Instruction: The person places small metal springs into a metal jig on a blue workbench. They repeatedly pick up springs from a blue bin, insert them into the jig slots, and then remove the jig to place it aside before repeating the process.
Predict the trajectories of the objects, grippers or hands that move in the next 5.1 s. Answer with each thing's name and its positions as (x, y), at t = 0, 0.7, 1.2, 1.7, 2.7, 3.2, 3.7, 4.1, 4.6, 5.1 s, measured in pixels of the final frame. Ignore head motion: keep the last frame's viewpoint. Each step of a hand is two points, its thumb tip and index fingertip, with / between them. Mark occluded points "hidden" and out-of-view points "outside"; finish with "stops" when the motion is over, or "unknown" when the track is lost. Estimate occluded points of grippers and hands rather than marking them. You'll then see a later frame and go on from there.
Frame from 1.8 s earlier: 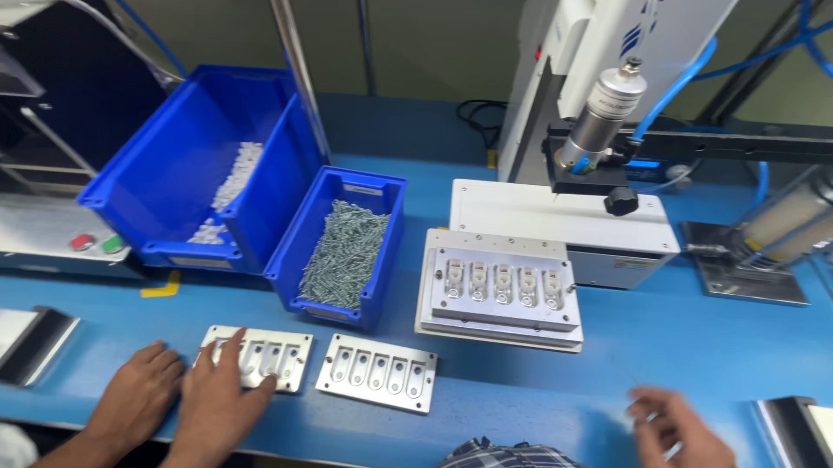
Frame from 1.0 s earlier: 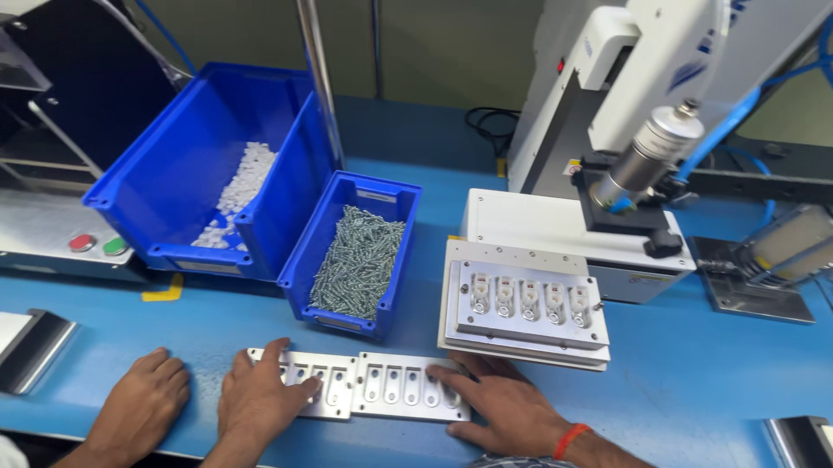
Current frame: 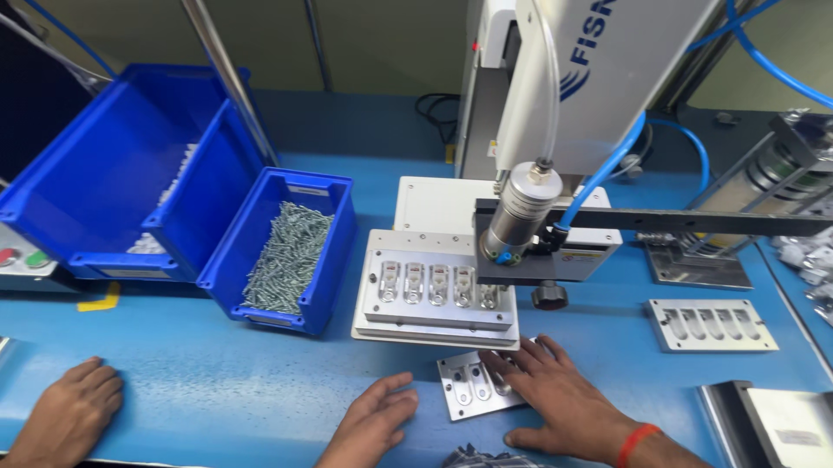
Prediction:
metal plate with five slots: (495, 380) (611, 317) (604, 323) stops
handful of small metal springs: hidden hidden hidden (266, 250) (260, 241) (257, 244) (440, 325) (470, 347) (462, 286) (421, 319)
left hand: (412, 397)/(408, 378) (283, 400)/(287, 380) (285, 275)/(284, 238) (275, 258)/(273, 251) (251, 221)/(269, 217) (254, 233)/(274, 220) (460, 329)/(464, 293) (504, 364)/(511, 332) (470, 299)/(473, 262) (412, 319)/(442, 298)
right hand: (514, 441)/(488, 351) (628, 351)/(609, 290) (519, 429)/(538, 374) (497, 439)/(532, 383) (483, 452)/(529, 392) (528, 421)/(533, 417) (533, 332)/(515, 297) (519, 366)/(504, 342) (538, 299)/(533, 303) (546, 284)/(551, 274)

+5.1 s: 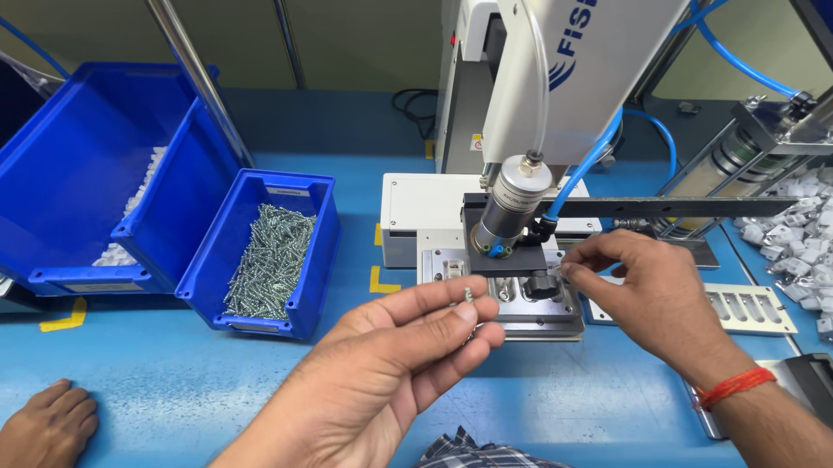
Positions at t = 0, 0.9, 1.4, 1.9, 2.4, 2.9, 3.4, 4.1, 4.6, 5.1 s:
handful of small metal springs: (469, 309) (526, 328) (477, 289) (447, 313) (455, 310) (406, 335) (329, 352) (328, 345) stops
left hand: (465, 309)/(484, 289) (539, 319)/(551, 321) (477, 279)/(490, 271) (451, 312)/(466, 296) (456, 318)/(476, 302) (442, 336)/(458, 310) (332, 350)/(353, 321) (324, 346)/(348, 313) (316, 340)/(342, 311) (316, 343)/(342, 314)
right hand: (569, 271)/(571, 261) (577, 326)/(562, 310) (614, 247)/(618, 231) (556, 275)/(559, 264) (548, 280)/(558, 251) (465, 333)/(461, 323) (416, 281)/(420, 273) (409, 277)/(408, 266) (413, 275)/(420, 266) (409, 272)/(421, 265)

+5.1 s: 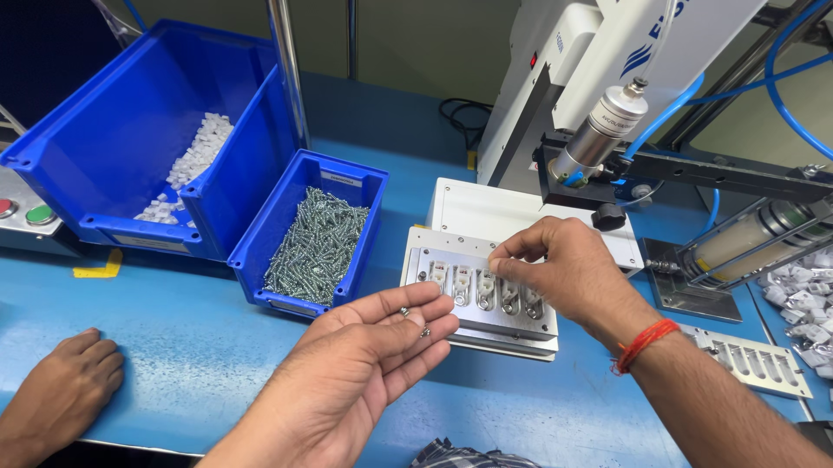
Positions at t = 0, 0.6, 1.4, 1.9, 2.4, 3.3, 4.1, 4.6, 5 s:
handful of small metal springs: (415, 321) (430, 322) (458, 345) (406, 325) (390, 358) (432, 291) (341, 357) (322, 394) (278, 420)
left hand: (415, 320)/(430, 298) (408, 310)/(432, 293) (453, 313)/(470, 321) (406, 319)/(424, 316) (410, 307)/(425, 312) (441, 291)/(453, 311) (347, 305)/(376, 316) (328, 377)/(351, 350) (275, 419)/(298, 373)
right hand: (490, 269)/(499, 265) (476, 275)/(480, 251) (492, 259)/(493, 248) (469, 270)/(473, 266) (471, 271)/(471, 266) (457, 289)/(446, 284) (439, 275)/(443, 260) (470, 331)/(460, 248) (477, 328)/(474, 249)

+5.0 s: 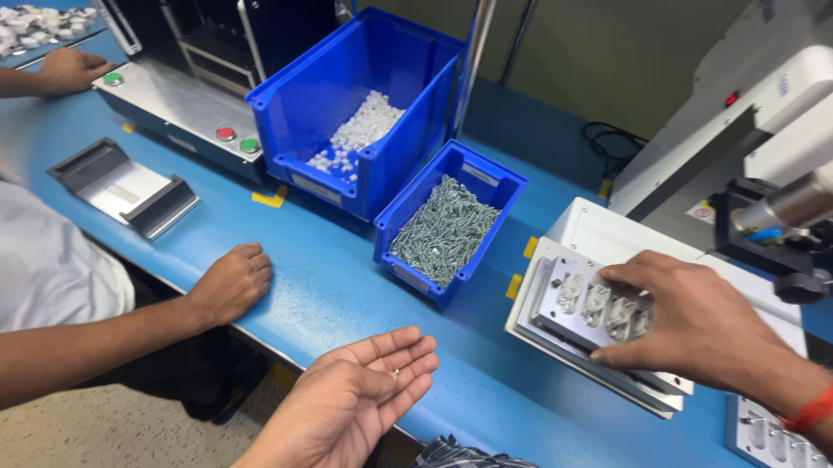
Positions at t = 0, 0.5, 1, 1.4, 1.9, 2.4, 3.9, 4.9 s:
metal jig with white parts: (617, 320) (614, 325) (632, 331) (630, 328) (641, 284) (449, 217) hidden hidden
handful of small metal springs: (394, 374) (420, 382) (445, 389) (430, 384) (421, 386) (403, 384) hidden hidden
handful of small metal springs: hidden hidden hidden hidden hidden hidden (457, 231) (440, 208)
left hand: (396, 372)/(416, 341) (403, 366)/(422, 344) (475, 353)/(483, 364) (456, 347)/(467, 357) (446, 346)/(458, 357) (426, 344)/(439, 353) (469, 240)/(461, 230) (439, 195)/(447, 199)
right hand: (598, 360)/(610, 279) (590, 364)/(601, 285) (588, 368)/(614, 281) (605, 369)/(630, 273) (616, 336)/(650, 235) (436, 250)/(467, 191) outside outside

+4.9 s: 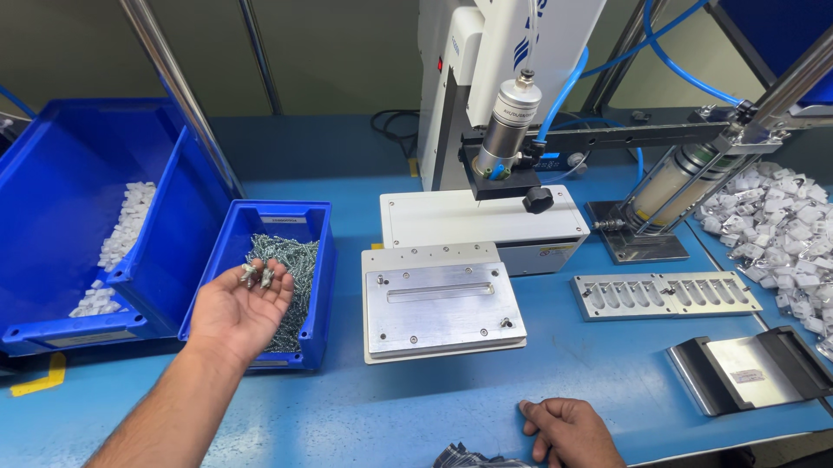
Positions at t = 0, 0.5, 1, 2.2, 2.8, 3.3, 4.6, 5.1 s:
metal jig with white parts: hidden hidden hidden hidden hidden hidden (774, 365) (753, 366)
handful of small metal springs: (258, 276) (263, 284) (270, 287) (268, 275) (272, 279) (273, 280) (282, 285) (286, 338)
left hand: (249, 264)/(260, 264) (236, 263)/(274, 249) (269, 270)/(278, 255) (258, 250)/(272, 255) (266, 261)/(285, 258) (249, 262)/(286, 260) (268, 260)/(286, 246) (266, 325)/(282, 321)
right hand: (526, 405)/(533, 433) (527, 403)/(534, 433) (526, 403)/(535, 433) (525, 406)/(532, 435) (526, 405)/(534, 434) (527, 404)/(535, 434) (650, 402)/(639, 354) (752, 384)/(712, 312)

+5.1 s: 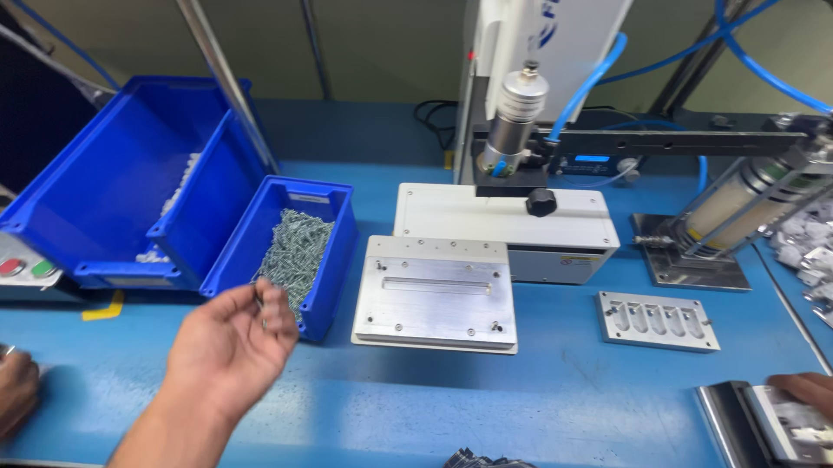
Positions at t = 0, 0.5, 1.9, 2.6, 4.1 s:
metal jig with white parts: (800, 426) (506, 302) (434, 286) stops
handful of small metal springs: (264, 304) hidden hidden (375, 443) (395, 321)
left hand: (249, 289)/(261, 287) (319, 357)/(317, 400) (335, 391)/(329, 431) (370, 406)/(390, 403) (370, 304)/(415, 281)
right hand: (798, 448)/(763, 356) (515, 359)/(487, 250) (573, 116)/(566, 119) (603, 326)/(615, 292) (398, 363)/(411, 313)

